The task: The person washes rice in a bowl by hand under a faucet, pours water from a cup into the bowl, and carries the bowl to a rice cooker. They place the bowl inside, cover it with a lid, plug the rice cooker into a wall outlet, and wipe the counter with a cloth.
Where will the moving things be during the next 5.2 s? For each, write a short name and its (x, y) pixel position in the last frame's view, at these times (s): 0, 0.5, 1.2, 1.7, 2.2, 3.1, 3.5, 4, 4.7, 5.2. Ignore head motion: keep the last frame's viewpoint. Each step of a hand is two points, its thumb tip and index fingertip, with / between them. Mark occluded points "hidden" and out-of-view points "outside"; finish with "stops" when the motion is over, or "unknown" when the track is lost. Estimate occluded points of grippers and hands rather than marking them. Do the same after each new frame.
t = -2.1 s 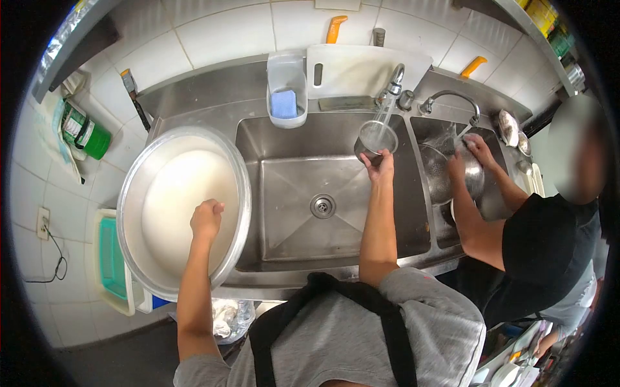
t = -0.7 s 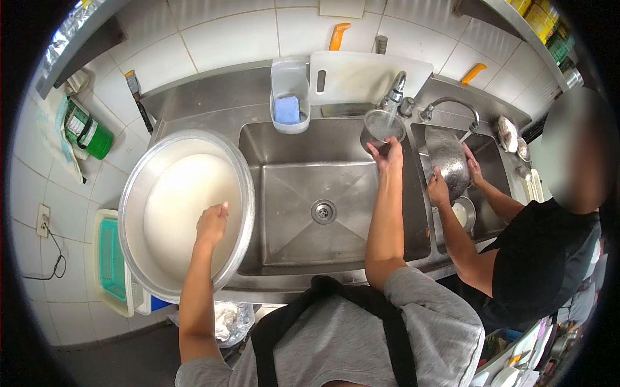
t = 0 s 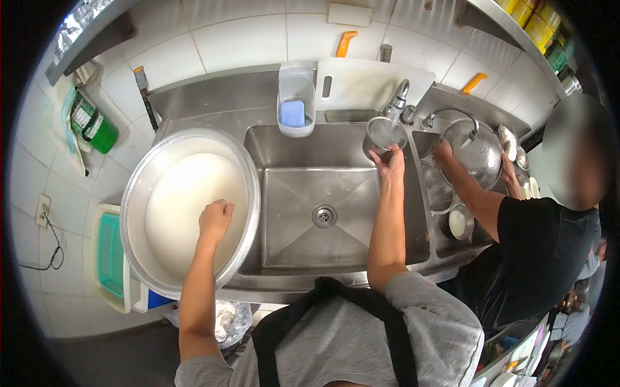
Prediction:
stainless steel cup: (385, 138) (303, 133) (247, 138) hidden hidden hidden hidden hidden (371, 139) (374, 140)
left hand: (230, 207)/(226, 211) (231, 209)/(210, 192) (231, 221)/(219, 209) (200, 215)/(194, 209) (183, 260)/(181, 261) (183, 263)/(183, 263) (182, 262)/(183, 263) (195, 256)/(193, 257) (206, 252)/(186, 243) (212, 240)/(190, 221)
right hand: (390, 144)/(389, 144) (317, 144)/(321, 133) (263, 165)/(261, 136) unknown

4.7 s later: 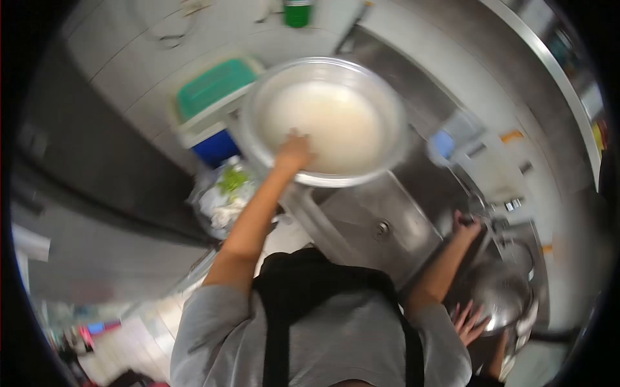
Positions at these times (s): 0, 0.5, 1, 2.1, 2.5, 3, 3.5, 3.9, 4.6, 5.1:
stainless steel cup: (472, 210) (473, 212) (471, 222) (478, 220) (484, 219) (489, 217) (487, 216) (465, 197) (392, 101) (474, 210)
left hand: (315, 156)/(305, 136) (324, 154)/(321, 127) (323, 166)/(322, 162) (334, 146)/(335, 144) (332, 133)/(337, 136) (331, 133)/(342, 139) (332, 135)/(341, 139) (335, 138)/(342, 136) (335, 150)/(334, 125) (332, 161)/(329, 151)
right hand: (474, 216)/(471, 212) (474, 218)/(471, 216) (473, 228)/(469, 225) (480, 226)/(476, 223) (486, 225)/(480, 221) (490, 223)/(487, 219) (488, 223)/(485, 221) (469, 204)/(468, 203) (394, 131)/(400, 99) (475, 214)/(474, 214)

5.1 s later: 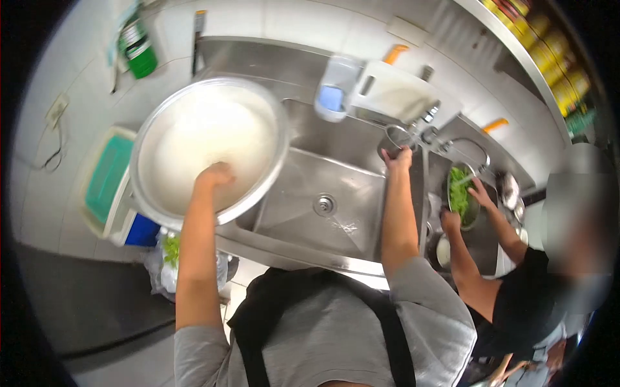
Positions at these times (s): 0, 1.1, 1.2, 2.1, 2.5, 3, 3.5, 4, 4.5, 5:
stainless steel cup: (396, 140) (399, 147) (399, 146) (400, 147) (403, 146) (400, 146) (401, 145) (408, 145) stops
left hand: (235, 183)/(229, 175) (236, 195)/(230, 186) (239, 197)/(231, 189) (219, 158)/(220, 154) (223, 156)/(212, 141) (212, 147)/(187, 138) unknown
right hand: (400, 144)/(398, 144) (404, 150)/(399, 149) (404, 150)/(397, 148) (404, 151)/(400, 149) (405, 151)/(401, 149) (404, 152)/(400, 149) (404, 151)/(402, 149) (410, 150)/(409, 150) (410, 150)/(409, 149) (415, 147)/(412, 145)

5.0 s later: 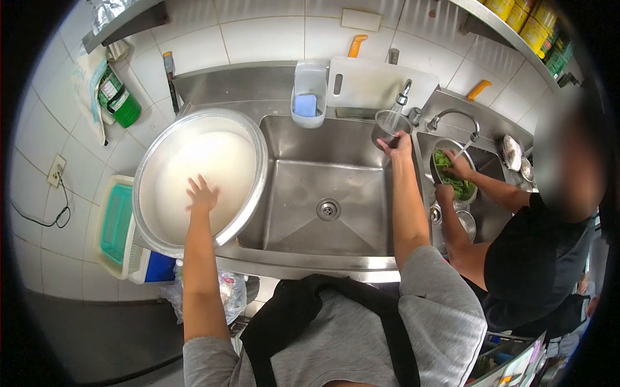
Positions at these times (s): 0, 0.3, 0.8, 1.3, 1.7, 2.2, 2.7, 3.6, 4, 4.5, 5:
stainless steel cup: (391, 129) (392, 127) (392, 124) (392, 123) (390, 127) (368, 128) (280, 109) outside (349, 112) (332, 128) outside
left hand: (217, 188)/(200, 178) (218, 192)/(205, 180) (215, 184)/(198, 172) (208, 179)/(191, 170) (208, 178)/(191, 170) (210, 178)/(192, 172) (221, 190)/(204, 176) (219, 197)/(210, 174) (256, 148)/(240, 131) (300, 135)/(293, 136) (207, 177)/(207, 167)
right hand: (396, 132)/(394, 131) (396, 131)/(393, 130) (396, 128)/(395, 128) (397, 127)/(394, 127) (395, 131)/(393, 131) (377, 133)/(376, 134) (295, 116)/(302, 99) unknown

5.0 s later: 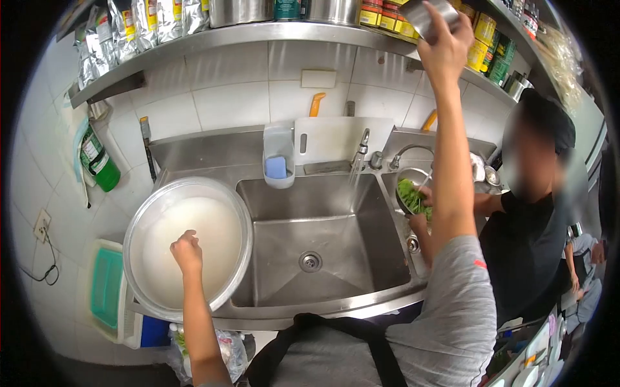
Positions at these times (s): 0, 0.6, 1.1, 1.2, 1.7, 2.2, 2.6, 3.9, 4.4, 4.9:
large aluminum rice pot: (188, 249) (188, 249) (188, 249) (188, 249) (188, 249) (187, 253) (188, 277) (242, 371) outside outside
left hand: (197, 244)/(196, 234) (196, 241)/(195, 239) (183, 242)/(183, 239) (180, 245)/(180, 241) (149, 304)/(133, 302) (158, 303)/(157, 302) (155, 331)/(151, 326) outside outside unknown
right hand: (423, 40)/(437, 9) (362, 182)/(355, 183) (359, 171)/(358, 168) (365, 165)/(358, 167) (288, 247)/(283, 246) (235, 209)/(232, 212) (240, 226)/(238, 228) unknown

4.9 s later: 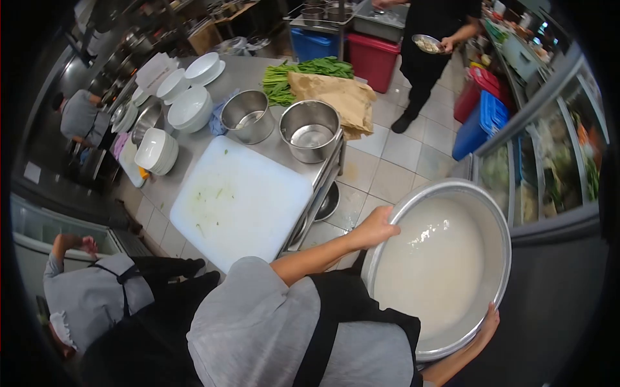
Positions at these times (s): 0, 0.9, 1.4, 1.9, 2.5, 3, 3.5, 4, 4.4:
large aluminum rice pot: (436, 269) (465, 110) (465, 70) (474, 51) (483, 15) (509, 18) (528, 41) (532, 59) (531, 57)
left hand: (399, 231)/(404, 221) (431, 75)/(426, 75) (439, 44)/(439, 44) (450, 28)/(450, 27) outside outside (527, 25)/(526, 26) (536, 46)/(535, 48) (534, 50)/(532, 51)
right hand: (497, 291)/(494, 290) (506, 116)/(506, 122) (500, 74)/(499, 78) (502, 59)/(502, 62) (508, 25)/(507, 26) (533, 26)/(532, 26) (545, 50)/(546, 52) (542, 65)/(543, 68) (539, 57)/(538, 59)

